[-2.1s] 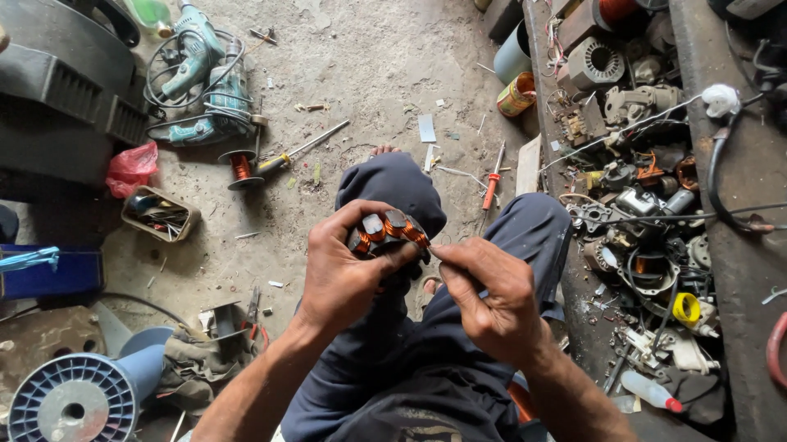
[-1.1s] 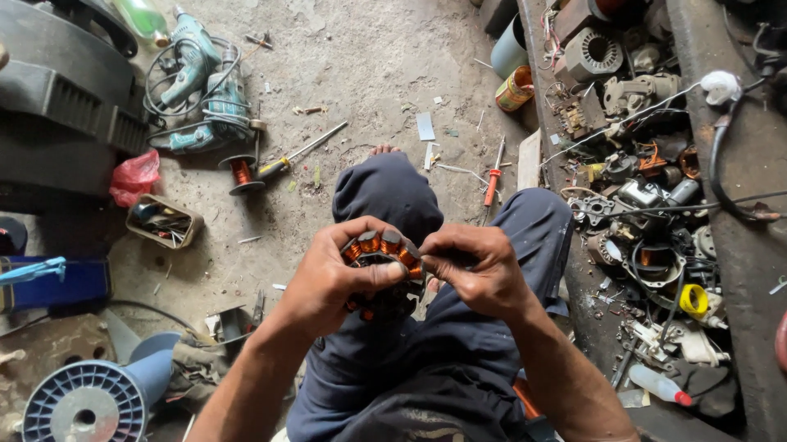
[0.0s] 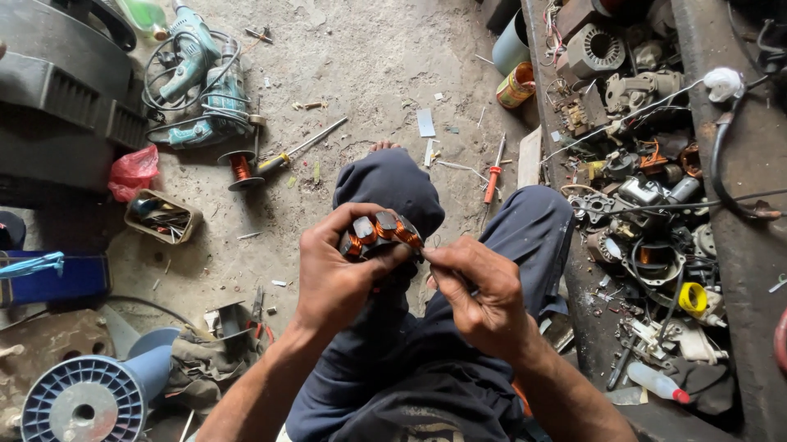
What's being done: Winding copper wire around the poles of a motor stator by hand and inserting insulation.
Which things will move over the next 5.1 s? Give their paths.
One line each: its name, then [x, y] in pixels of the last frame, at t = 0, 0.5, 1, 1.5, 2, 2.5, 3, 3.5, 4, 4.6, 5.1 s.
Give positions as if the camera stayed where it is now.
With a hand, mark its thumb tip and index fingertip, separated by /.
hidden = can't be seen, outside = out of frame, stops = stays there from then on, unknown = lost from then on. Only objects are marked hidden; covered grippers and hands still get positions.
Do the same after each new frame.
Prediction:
motor stator with copper coils: [380, 238] [383, 266] [381, 270] [385, 253] [376, 242] [386, 272] [380, 270] [390, 249] [380, 242] [387, 272] [391, 271]
strand of copper wire: [423, 253] [424, 263] [418, 258] [421, 253] [419, 257] [429, 270] [418, 259] [426, 245] [420, 255] [428, 271] [425, 259]
left hand: [419, 256]/[401, 223] [396, 246]/[400, 225] [409, 281]/[399, 254] [415, 276]/[402, 241] [418, 259]/[399, 226] [399, 255]/[405, 232] [406, 276]/[401, 247] [418, 270]/[406, 233] [418, 256]/[397, 226] [397, 261]/[407, 236] [416, 296]/[404, 266]
right hand: [434, 261]/[421, 256] [429, 264]/[421, 259] [416, 256]/[419, 254] [426, 252]/[417, 252] [434, 266]/[421, 264] [430, 275]/[425, 267] [414, 262]/[413, 261] [429, 248]/[422, 247] [431, 264]/[420, 265] [430, 277]/[425, 269] [422, 253]/[420, 253]

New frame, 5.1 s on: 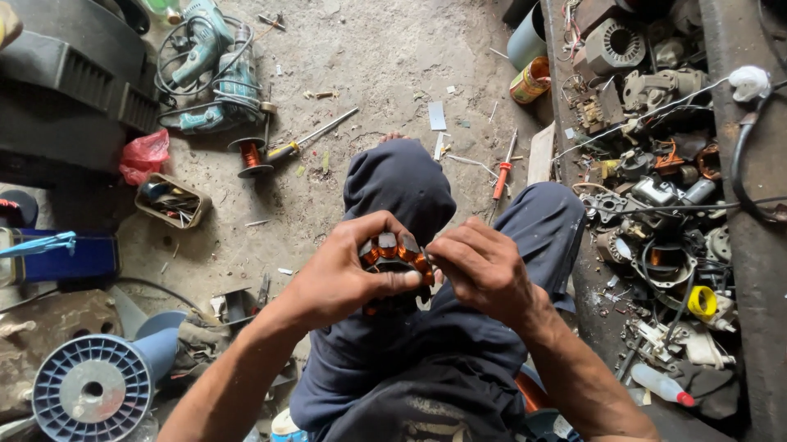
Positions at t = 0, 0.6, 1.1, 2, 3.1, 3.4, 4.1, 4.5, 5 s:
motor stator with copper coils: [395, 266] [389, 238] [382, 230] [385, 269] [383, 229] [374, 220] [359, 226] [371, 256] [371, 241]
strand of copper wire: [429, 254] [428, 241] [419, 243] [426, 271] [416, 226] [409, 223] [400, 240] [401, 259] [411, 235]
left hand: [419, 291]/[408, 261] [418, 246]/[402, 218] [417, 246]/[395, 214] [394, 279]/[405, 245] [407, 227]/[387, 205] [404, 225]/[379, 202] [387, 220]/[363, 201] [369, 264]/[382, 231] [359, 227]/[363, 210]
right hand: [426, 248]/[424, 249] [438, 254]/[425, 242] [436, 257]/[419, 249] [419, 285]/[421, 284] [426, 236]/[414, 224] [430, 240]/[412, 226] [415, 248]/[402, 241] [408, 259]/[404, 261] [415, 246]/[406, 237]

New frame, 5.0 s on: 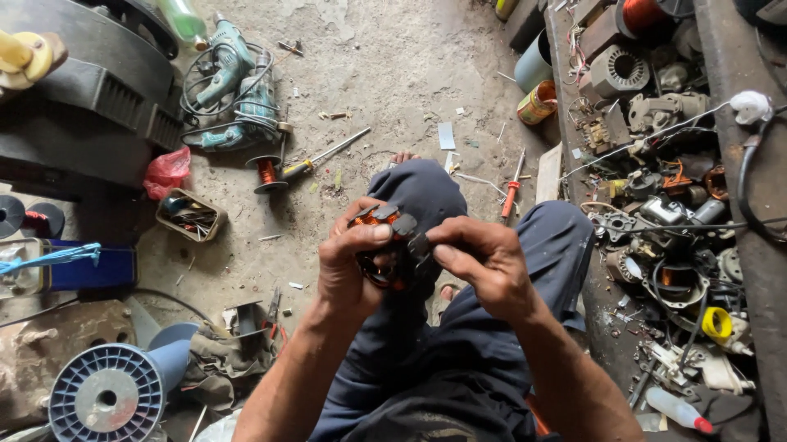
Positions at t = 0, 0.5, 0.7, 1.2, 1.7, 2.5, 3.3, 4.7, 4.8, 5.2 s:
motor stator with copper coils: [392, 247] [398, 257] [390, 258] [391, 259] [392, 232] [409, 259] [397, 248] [412, 254] stops
strand of copper wire: [430, 243] hidden hidden hidden [406, 290] [454, 251] hidden [443, 248] stops
left hand: [382, 233]/[385, 217] [373, 216]/[404, 224] [360, 211]/[403, 229] [357, 210]/[398, 228] [343, 206]/[387, 199] [404, 248]/[403, 221] [426, 269]/[403, 221] [446, 263]/[433, 216] [447, 273]/[436, 220] [438, 268]/[427, 223]
right hand: [434, 253]/[425, 244] [427, 262]/[422, 247] [424, 260]/[426, 244] [419, 263]/[421, 249] [415, 309]/[411, 300] [456, 273]/[443, 252] [450, 274]/[443, 249] [447, 251]/[436, 246] [448, 254]/[437, 251] [442, 261]/[433, 249]

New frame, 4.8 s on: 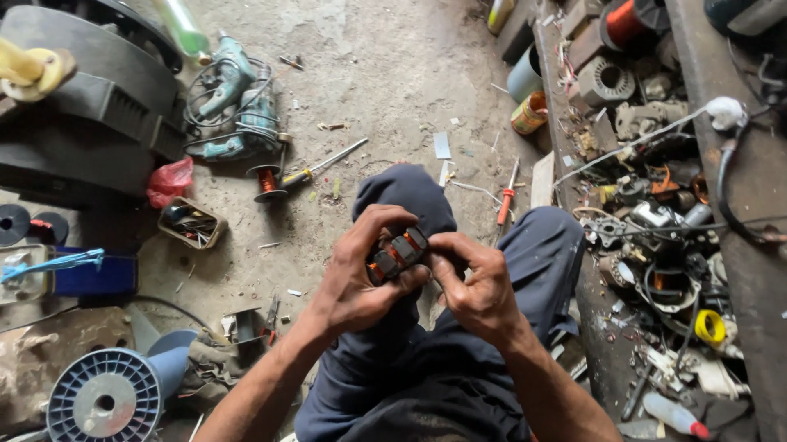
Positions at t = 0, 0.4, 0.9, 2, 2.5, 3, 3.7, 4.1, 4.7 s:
motor stator with copper coils: [397, 254] [393, 254] [370, 243] [239, 171] [251, 156] [325, 195] [365, 212] [368, 201] [383, 200]
strand of copper wire: [429, 248] [427, 250] [438, 262] [418, 137] [457, 184] [493, 225] [548, 224] [563, 166] [544, 149]
small spool of copper wire: hidden hidden [425, 275] [480, 208] [456, 205] [434, 202] hidden hidden hidden
left hand: [428, 274]/[417, 223] [420, 269]/[408, 226] [395, 253]/[379, 213] [225, 150]/[204, 111] [246, 136]/[220, 94] [368, 214]/[337, 158] [401, 224]/[386, 182] [395, 204]/[377, 173] [419, 218]/[400, 179]
right hand: [431, 257]/[421, 254] [426, 264]/[417, 253] [476, 307]/[466, 285] [724, 108]/[710, 101] unknown

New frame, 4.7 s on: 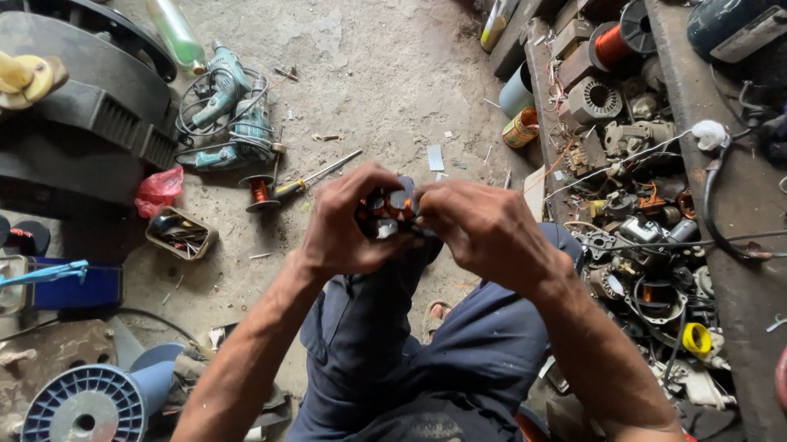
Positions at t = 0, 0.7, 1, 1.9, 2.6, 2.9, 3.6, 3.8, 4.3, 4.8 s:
strand of copper wire: [550, 169] [528, 159] [512, 262] [517, 268] [428, 220] [428, 222] [508, 309] [505, 309] [509, 311] [512, 312]
left hand: [424, 232]/[407, 193] [411, 220]/[401, 177] [410, 226]/[406, 192] [411, 238]/[425, 201] [405, 231]/[407, 181] [407, 231]/[402, 181] [420, 237]/[414, 183] [412, 234]/[401, 183] [414, 234]/[408, 198] [412, 244]/[416, 201]
right hand: [426, 212]/[420, 210] [422, 207]/[417, 207] [422, 206]/[425, 206] [410, 204]/[412, 205] [432, 223]/[423, 225] [432, 227]/[426, 227] [430, 217]/[427, 218] [423, 224]/[421, 223] [421, 209]/[422, 213] [422, 210]/[423, 214]

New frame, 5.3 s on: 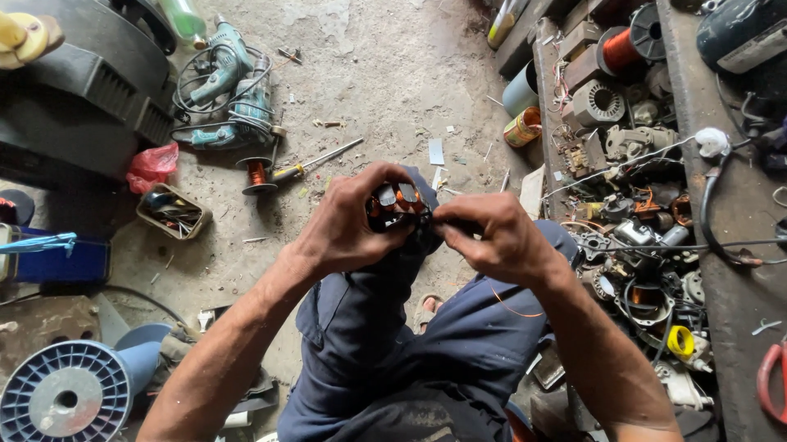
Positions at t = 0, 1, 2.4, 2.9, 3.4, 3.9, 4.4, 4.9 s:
strand of copper wire: [508, 307] [501, 303] [434, 222] [502, 299] [503, 291] [505, 271] [431, 225] [438, 259]
left hand: [416, 226]/[418, 183] [420, 224]/[408, 179] [417, 235]/[418, 189] [427, 248]/[423, 198] [434, 226]/[408, 196] [428, 232]/[419, 202] [413, 240]/[423, 192] [415, 239]/[421, 192]
right hand: [442, 224]/[429, 227] [429, 211]/[431, 213] [438, 227]/[424, 229] [442, 207]/[436, 211] [427, 209]/[429, 211] [419, 203]/[424, 205] [437, 228]/[422, 227] [440, 217]/[431, 222]

